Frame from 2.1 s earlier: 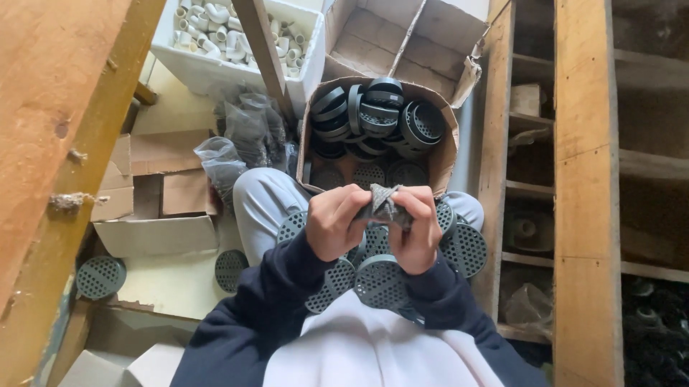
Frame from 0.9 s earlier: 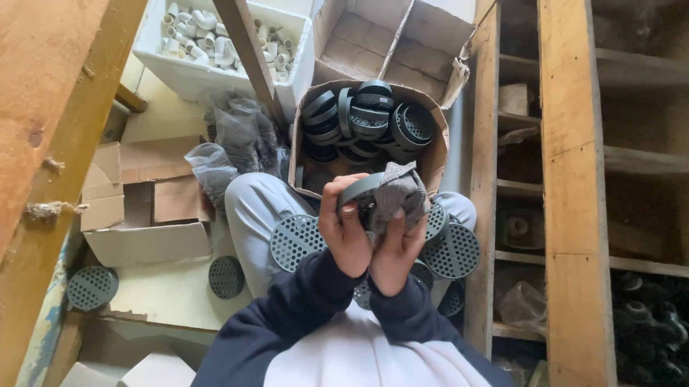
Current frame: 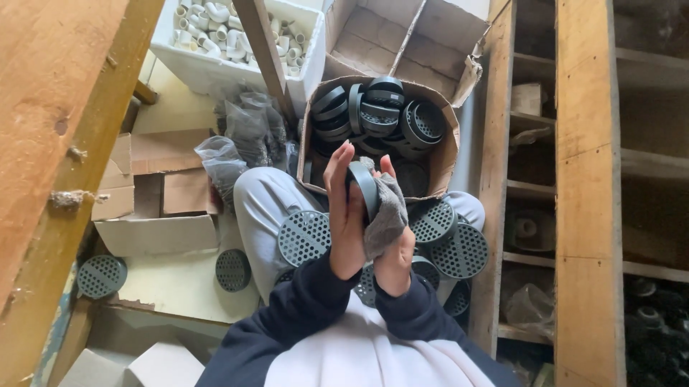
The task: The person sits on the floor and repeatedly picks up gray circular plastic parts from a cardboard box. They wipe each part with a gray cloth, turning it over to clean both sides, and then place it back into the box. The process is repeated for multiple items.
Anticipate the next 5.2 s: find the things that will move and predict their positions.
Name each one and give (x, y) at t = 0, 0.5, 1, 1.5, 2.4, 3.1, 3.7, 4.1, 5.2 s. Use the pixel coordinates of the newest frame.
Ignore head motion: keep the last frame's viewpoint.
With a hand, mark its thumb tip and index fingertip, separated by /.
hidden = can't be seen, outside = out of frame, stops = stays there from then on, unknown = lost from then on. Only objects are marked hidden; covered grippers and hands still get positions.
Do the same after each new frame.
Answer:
gray cloth: (386, 215) (380, 201) (363, 214) (369, 186) (378, 190) (395, 195) (407, 189) (421, 269) (392, 197)
gray perforated round plastic part: (363, 193) (344, 196) (342, 208) (347, 217) (365, 201) (343, 197) (360, 211) (392, 262) (376, 301)
left hand: (354, 187)/(347, 150) (313, 190)/(360, 141) (317, 196)/(368, 153) (324, 218)/(359, 162) (334, 198)/(356, 155) (303, 193)/(319, 147) (325, 190)/(356, 153) (412, 272)/(400, 207) (355, 176)/(352, 177)
right hand: (374, 218)/(398, 178) (360, 237)/(355, 204) (356, 216)/(350, 181) (351, 234)/(350, 194) (370, 199)/(374, 190) (377, 214)/(368, 206) (391, 231)/(384, 220) (417, 224)/(422, 252) (385, 172)/(382, 166)

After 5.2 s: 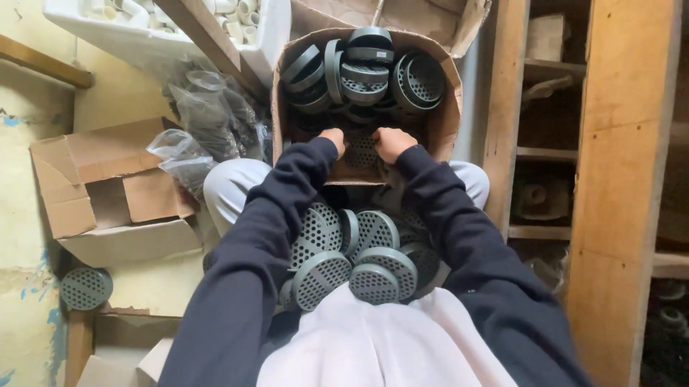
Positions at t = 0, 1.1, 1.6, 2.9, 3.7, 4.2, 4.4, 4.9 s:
gray cloth: (385, 172) (380, 157) (418, 187) (395, 284) (374, 272) (364, 294) (361, 300) (375, 257)
gray perforated round plastic part: (362, 152) (361, 128) (363, 240) (382, 327) (359, 273) (349, 313) stops
left hand: (343, 145)/(340, 145) (361, 137)/(351, 128) (380, 185)/(382, 164) (347, 261)/(356, 252) (307, 241)/(338, 233) (324, 255)/(340, 217) (318, 237)/(350, 211) (316, 270)/(361, 226)
right hand: (376, 145)/(372, 137) (356, 130)/(375, 130) (456, 167)/(490, 129) (412, 269)/(429, 241) (385, 254)/(405, 240) (407, 308)/(369, 278) (377, 329)/(365, 279) (384, 328)/(381, 278)

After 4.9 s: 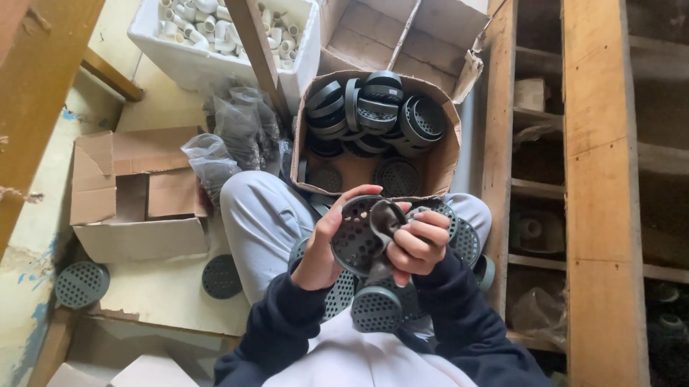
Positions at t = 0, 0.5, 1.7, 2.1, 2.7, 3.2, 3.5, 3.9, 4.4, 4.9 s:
gray cloth: (385, 224) (350, 217) (396, 205) (330, 194) (331, 219) (307, 250) (316, 218) (370, 159) (372, 141) (375, 123)
gray perforated round plastic part: (363, 233) (337, 221) (334, 197) (334, 194) (312, 205) (260, 237) (269, 246) stops
gray perforated round plastic part: (325, 177) (325, 177) (325, 177) (325, 177) (325, 177) (325, 177) (325, 177) (329, 166) (335, 147) (344, 116)
left hand: (336, 212)/(377, 185) (344, 205)/(339, 173) (306, 202)/(310, 167) (303, 198)/(313, 162) (274, 195)/(292, 170) (247, 249)/(234, 249) (253, 243)/(228, 241) (331, 152)/(333, 145) (327, 173)/(327, 174) (344, 113)/(323, 68)
right hand: (392, 287)/(389, 249) (362, 270)/(351, 212) (414, 211)/(388, 219) (336, 244)/(321, 217) (337, 233)/(330, 230) (285, 225)/(297, 224) (304, 218)/(321, 215) (357, 141)/(355, 130) (341, 184)/(350, 183) (369, 127)/(378, 123)

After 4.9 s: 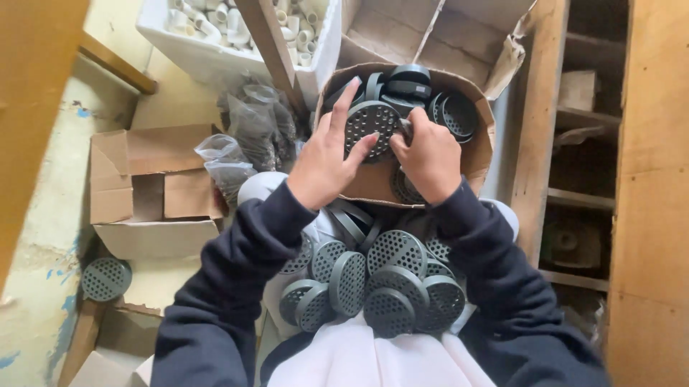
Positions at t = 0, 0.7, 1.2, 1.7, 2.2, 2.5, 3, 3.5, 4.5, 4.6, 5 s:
gray cloth: (405, 134) (354, 257) (349, 253) (347, 267) (338, 264) (353, 252) (374, 273) (366, 299) (423, 250) (415, 238) (368, 242)
gray perforated round plastic part: (372, 131) (342, 261) (335, 282) (340, 282) (346, 258) (372, 268) (343, 267) (357, 233) (359, 232) (370, 234) (360, 245)
left hand: (373, 134)/(351, 80) (317, 249)/(339, 199) (314, 293)/(336, 204) (332, 280)/(342, 224) (326, 265)/(349, 259) (334, 318)/(365, 282) (370, 295)/(361, 266) (314, 235)/(318, 202) (323, 221)/(372, 207) (340, 222)/(382, 212) (331, 240)/(363, 203)
right hand: (397, 139)/(408, 134) (347, 325)/(325, 261) (339, 355)/(326, 268) (351, 363)/(339, 262) (353, 338)/(329, 262) (409, 255)/(368, 230) (380, 280)/(369, 255) (396, 276)/(385, 264) (421, 217)/(431, 226) (409, 221)/(430, 233) (363, 247)/(357, 249)

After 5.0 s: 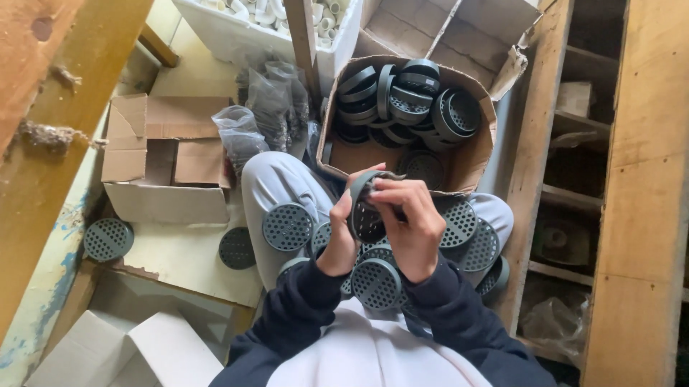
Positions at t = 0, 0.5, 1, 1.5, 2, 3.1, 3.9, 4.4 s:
gray cloth: (379, 191) (378, 209) (385, 205) (370, 208) (425, 193) (380, 180) (405, 193) (360, 196)
gray perforated round plastic part: (367, 206) (370, 211) (366, 209) (355, 198) (355, 181) (357, 185) (349, 198) (315, 185)
left hand: (342, 193)/(374, 165) (344, 186)/(379, 174) (340, 193)/(371, 171) (320, 184)/(363, 152) (346, 185)/(347, 175) (338, 205)/(353, 211) (326, 209)/(339, 196) (262, 197)/(283, 175)
right hand: (373, 196)/(369, 196) (369, 200)/(366, 198) (369, 199)/(369, 194) (361, 233)/(356, 210) (437, 192)/(455, 178) (360, 211)/(345, 203) (361, 217)/(347, 204) (376, 186)/(363, 181)

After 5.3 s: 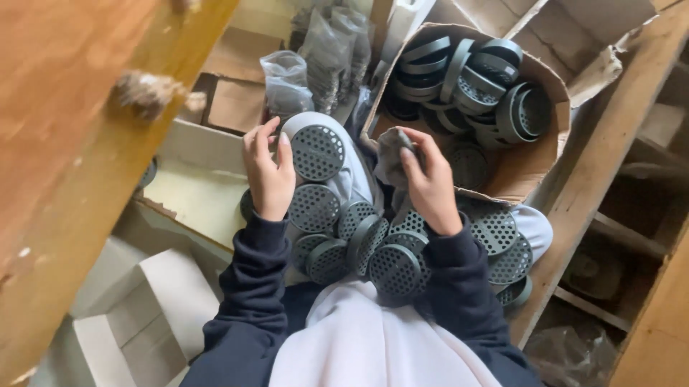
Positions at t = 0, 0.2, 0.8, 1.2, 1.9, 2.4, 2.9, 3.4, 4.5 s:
gray cloth: (393, 159) (478, 181) (459, 92) (454, 116) (460, 142) (525, 141) (507, 188) (476, 206) (401, 260)
gray perforated round plastic part: (456, 71) (456, 71) (456, 71) (462, 76) (463, 81) (436, 165) (450, 214) (436, 227) (413, 163)
left hand: (284, 136)/(280, 120) (356, 105)/(362, 88) (430, 61)/(441, 71) (416, 83)/(426, 90) (460, 89)/(448, 84) (443, 172)/(447, 148) (454, 230)/(457, 217) (456, 237)/(462, 221) (383, 151)/(405, 146)
right hand: (405, 148)/(402, 129) (503, 132)/(492, 158) (445, 79)/(461, 75) (469, 85)/(476, 87) (495, 107)/(493, 97) (503, 184)/(524, 143) (554, 202)/(500, 191) (509, 191)/(482, 217) (415, 224)/(444, 194)

